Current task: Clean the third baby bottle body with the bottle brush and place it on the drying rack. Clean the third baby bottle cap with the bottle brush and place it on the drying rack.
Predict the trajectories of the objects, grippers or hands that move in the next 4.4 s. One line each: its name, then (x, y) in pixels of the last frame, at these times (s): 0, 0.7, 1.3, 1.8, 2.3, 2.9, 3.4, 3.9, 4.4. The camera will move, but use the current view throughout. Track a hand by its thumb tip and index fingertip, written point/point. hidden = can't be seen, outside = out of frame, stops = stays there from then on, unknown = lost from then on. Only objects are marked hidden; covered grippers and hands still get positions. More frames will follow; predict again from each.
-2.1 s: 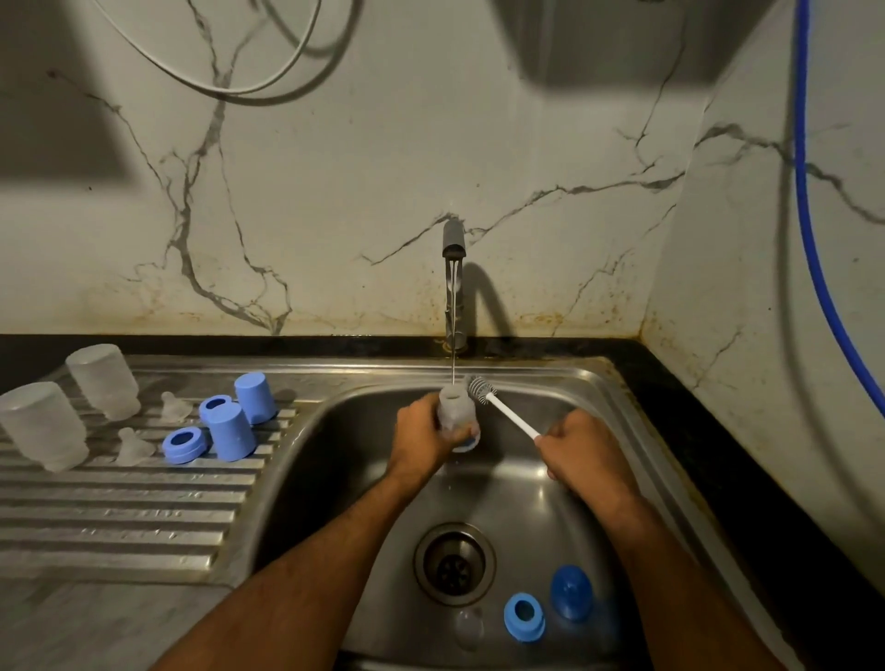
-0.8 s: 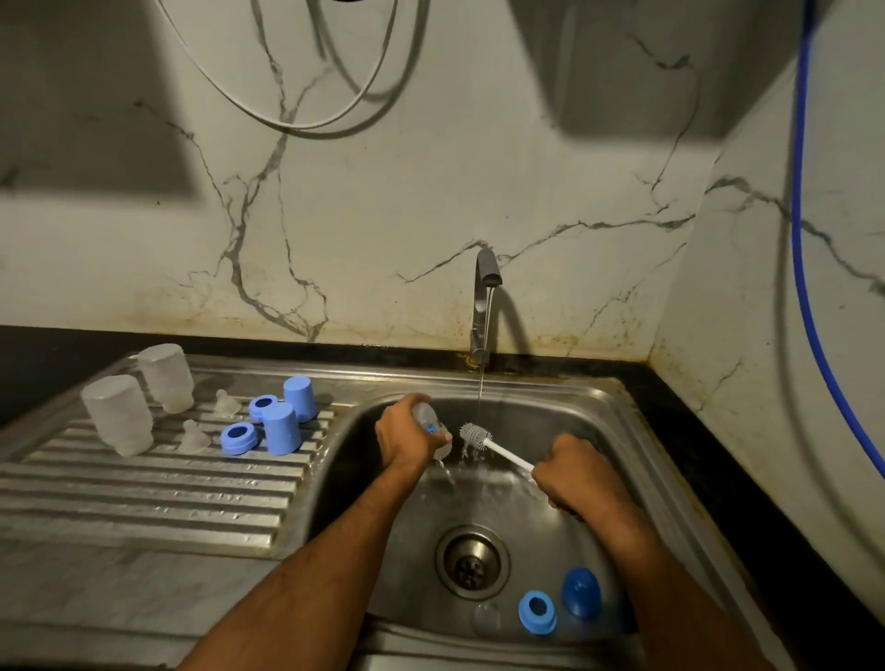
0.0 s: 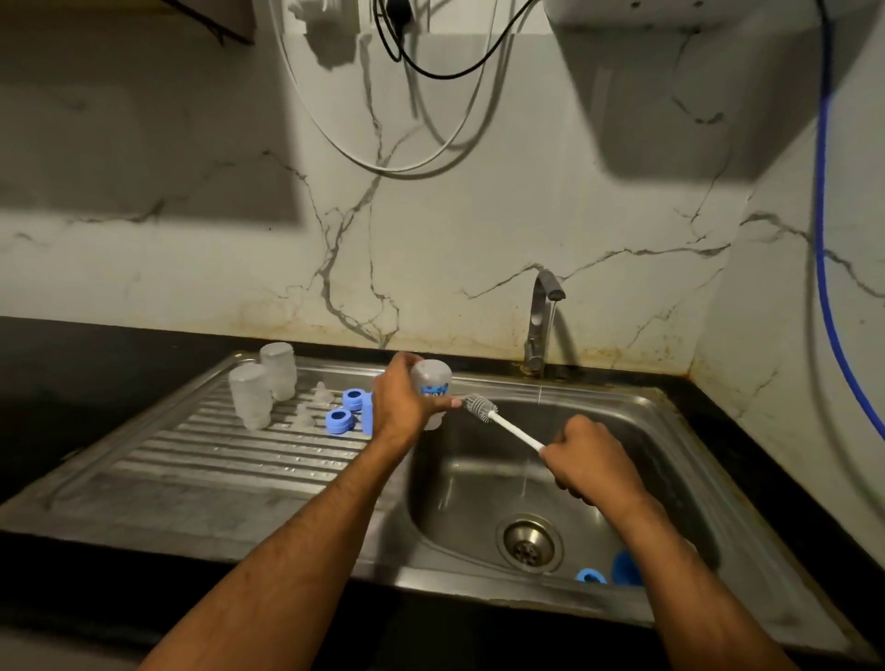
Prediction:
clear baby bottle with printed design: (431, 389) (227, 401) (216, 423) (220, 423) (221, 423) (230, 425) (238, 427) stops
white bottle brush with grey bristles: (521, 434) (320, 433) (304, 444) (304, 444) (308, 438) (374, 419) (537, 428) (626, 450) (640, 455)
left hand: (458, 397)/(421, 362) (245, 407)/(212, 376) (230, 427)/(204, 401) (234, 431)/(209, 404) (229, 425)/(198, 395) (282, 380)/(250, 347) (459, 413)/(444, 385) (566, 469)/(559, 449) (634, 565)/(634, 531)
right hand: (548, 446)/(553, 462) (352, 447)/(367, 463) (331, 454)/(342, 472) (331, 455)/(342, 474) (333, 449)/(343, 467) (399, 431)/(406, 450) (563, 444)/(570, 464) (647, 464)/(657, 479) (664, 469)/(667, 481)

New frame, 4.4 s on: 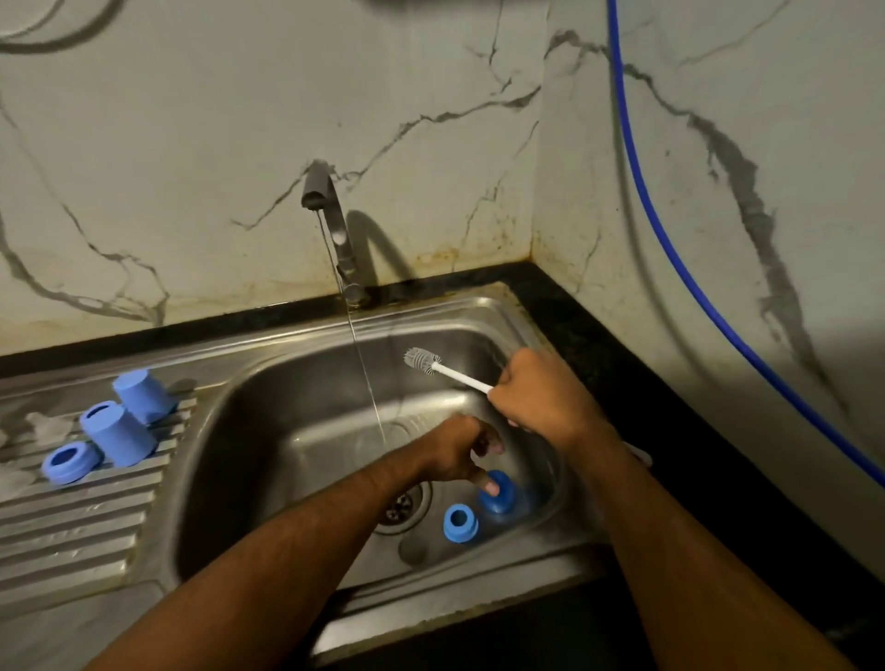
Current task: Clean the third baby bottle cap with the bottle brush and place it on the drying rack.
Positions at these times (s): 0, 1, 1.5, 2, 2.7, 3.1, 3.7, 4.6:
white bottle brush with grey bristles: (469, 380) (437, 371) (413, 366) (414, 371) (390, 373) (385, 376) (386, 381) (393, 389)
dark blue domed bottle cap: (498, 491) (423, 419) (366, 380) (338, 375) (334, 367) (335, 364) (331, 367) (346, 378)
left hand: (494, 490)/(493, 450) (423, 426)/(423, 399) (352, 373)/(355, 366) (332, 362)/(331, 371) (331, 351)/(335, 363) (327, 349)/(336, 362) (325, 354)/(336, 366) (340, 362)/(345, 376)
right hand: (496, 389)/(501, 401) (468, 379)/(473, 389) (437, 372)/(445, 379) (437, 381)/(452, 391) (409, 373)/(418, 376) (410, 373)/(420, 380) (410, 383)/(426, 392) (418, 387)/(423, 389)

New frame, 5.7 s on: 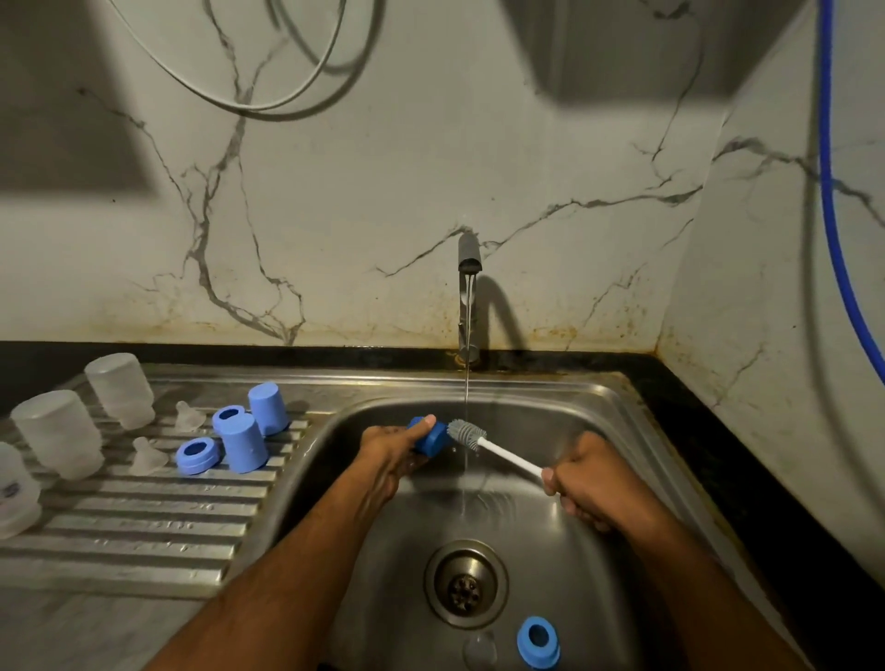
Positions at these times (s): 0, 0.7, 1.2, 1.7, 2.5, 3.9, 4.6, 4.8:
white bottle brush with grey bristles: (517, 461) (501, 449) (490, 446) (487, 457) (492, 444) (480, 448) (482, 438) (476, 450)
dark blue domed bottle cap: (430, 436) (449, 436) (447, 435) (425, 430) (439, 421) (424, 421) (441, 426) (415, 415)
left hand: (435, 421)/(422, 433) (450, 421)/(447, 431) (437, 415)/(442, 421) (428, 409)/(420, 423) (431, 406)/(434, 415) (419, 407)/(424, 414) (436, 405)/(441, 417) (409, 402)/(411, 411)
right hand: (548, 474)/(551, 494) (518, 457)/(531, 471) (508, 457)/(520, 468) (507, 470)/(515, 489) (505, 458)/(518, 470) (495, 460)/(507, 475) (496, 456)/(506, 478) (496, 464)/(503, 483)

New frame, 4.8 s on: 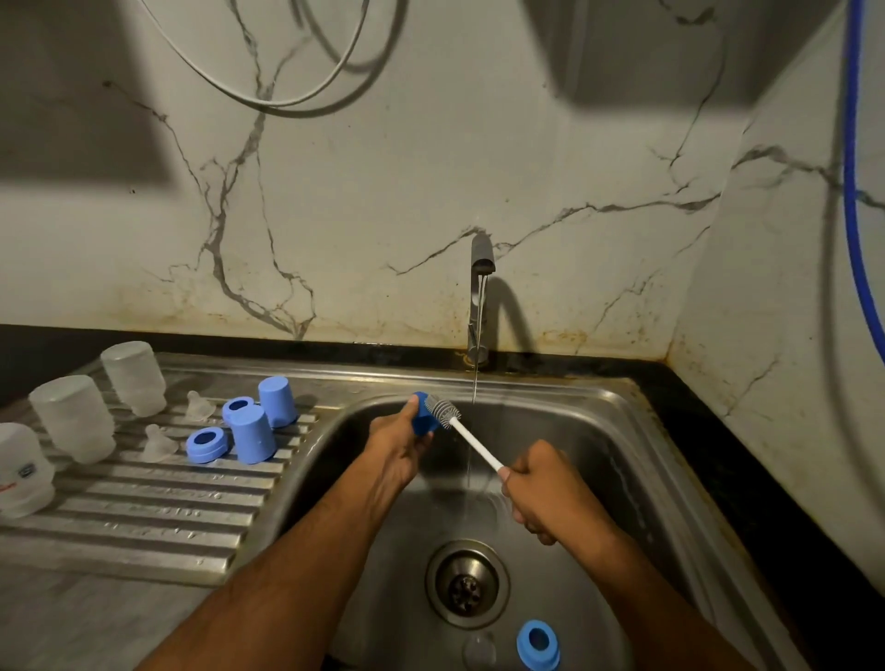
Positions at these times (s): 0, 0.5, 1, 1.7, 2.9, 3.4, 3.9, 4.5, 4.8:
white bottle brush with grey bristles: (483, 451) (485, 454) (500, 459) (502, 453) (535, 444) stops
dark blue domed bottle cap: (422, 414) (416, 409) (419, 411) (456, 447) (471, 442) (474, 443) (464, 436) (473, 449) (464, 440)
left hand: (417, 401)/(418, 409) (411, 397)/(412, 404) (415, 401)/(415, 405) (454, 449)/(454, 429) (475, 451)/(464, 421) (473, 452)/(461, 431) (475, 455)/(457, 427) (482, 457)/(464, 430) (477, 451)/(466, 430)
right hand: (502, 466)/(509, 485) (503, 468)/(514, 485) (525, 470)/(534, 487) (522, 461)/(535, 476) (559, 459)/(574, 487) (559, 451)/(564, 471) (554, 453)/(561, 470) (552, 458)/(563, 484) (555, 462)/(567, 489)

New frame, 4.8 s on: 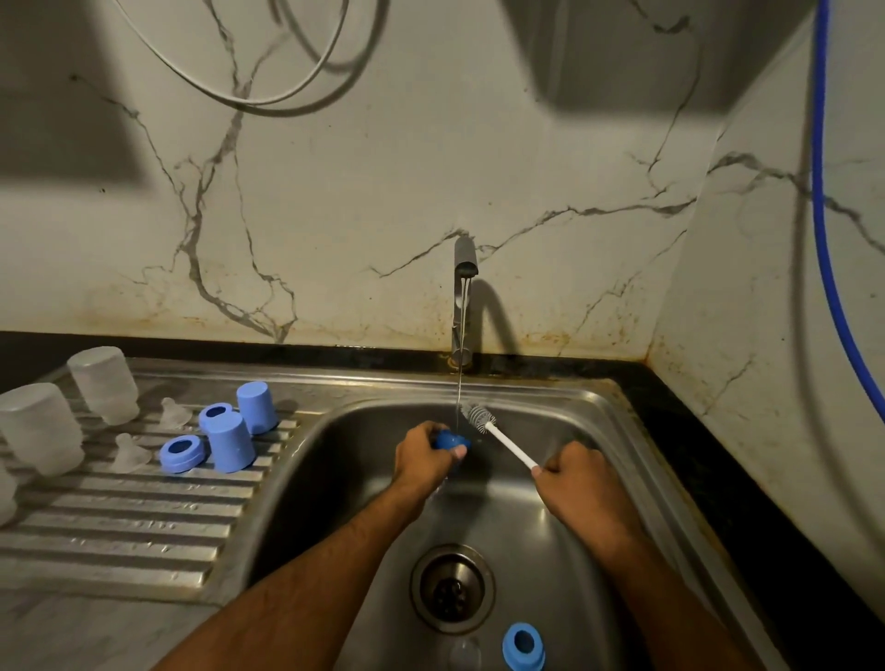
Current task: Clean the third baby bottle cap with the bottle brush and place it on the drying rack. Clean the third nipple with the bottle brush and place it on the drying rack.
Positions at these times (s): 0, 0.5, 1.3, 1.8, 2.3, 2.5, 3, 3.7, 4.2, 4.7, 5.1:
white bottle brush with grey bristles: (516, 451) (501, 479) (462, 478) (339, 497) (305, 508) (300, 512) (317, 498) (508, 489) (542, 488) (526, 492) (530, 477)
dark blue domed bottle cap: (448, 443) (423, 445) (369, 428) (225, 457) (197, 486) (196, 488) (199, 498) stops
clear silicone bottle nipple: (467, 654) (467, 654) (467, 654) (467, 654) (467, 654) (467, 654) (467, 654) (467, 654) (467, 654) (473, 659) (478, 551)
left hand: (461, 455)/(450, 433) (439, 453)/(422, 433) (388, 441)/(364, 413) (245, 480)/(216, 443) (215, 506)/(185, 468) (217, 510)/(187, 471) (204, 471)/(176, 435) (436, 482)/(428, 453) (473, 610)/(480, 584) (457, 663)/(476, 646) (460, 537)/(477, 537)
right hand: (538, 464)/(551, 490) (528, 490)/(540, 516) (490, 490)/(501, 512) (380, 521)/(383, 550) (348, 529)/(353, 560) (345, 531)/(348, 567) (363, 525)/(364, 546) (539, 506)/(554, 513) (567, 503)/(580, 514) (555, 505)/(572, 525) (553, 489)/(565, 499)

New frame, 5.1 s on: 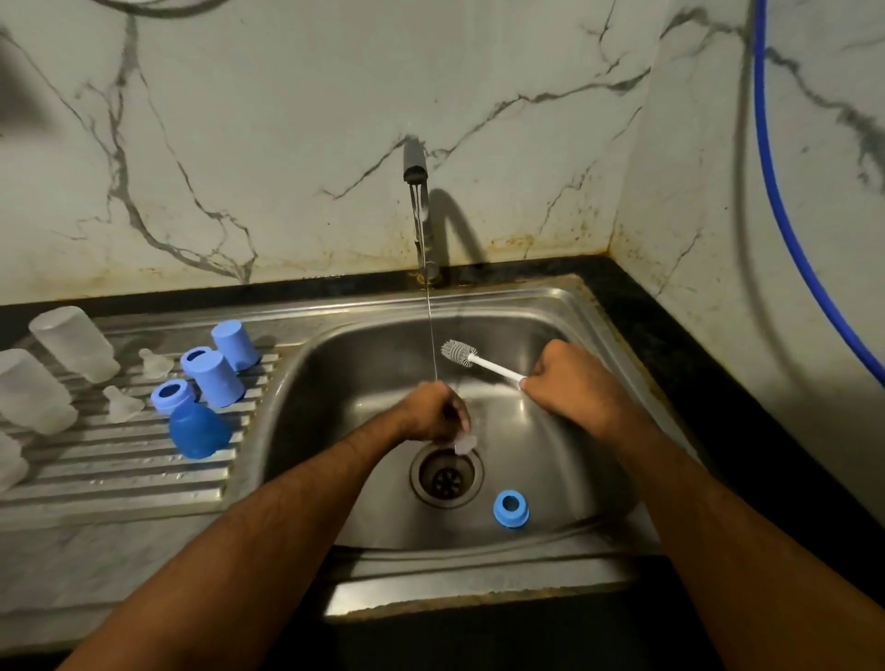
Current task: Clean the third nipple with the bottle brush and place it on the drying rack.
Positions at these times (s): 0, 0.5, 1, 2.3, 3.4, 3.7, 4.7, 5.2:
white bottle brush with grey bristles: (502, 371) (480, 349) (487, 361) (461, 362) (458, 365) (451, 360) (462, 366) (462, 364)
clear silicone bottle nipple: (465, 441) (440, 366) (429, 359) (394, 346) (399, 350) (399, 341) (401, 352) (406, 348)
left hand: (447, 432)/(462, 431) (429, 354)/(429, 373) (418, 361)/(425, 367) (397, 329)/(404, 338) (397, 327)/(414, 348) (401, 323)/(409, 331) (402, 324)/(415, 342) (407, 323)/(419, 337)
right hand: (523, 378)/(535, 384) (501, 360)/(514, 377) (507, 371)/(526, 392) (472, 368)/(485, 374) (479, 370)/(493, 387) (474, 367)/(480, 387) (480, 375)/(497, 389) (482, 372)/(496, 390)

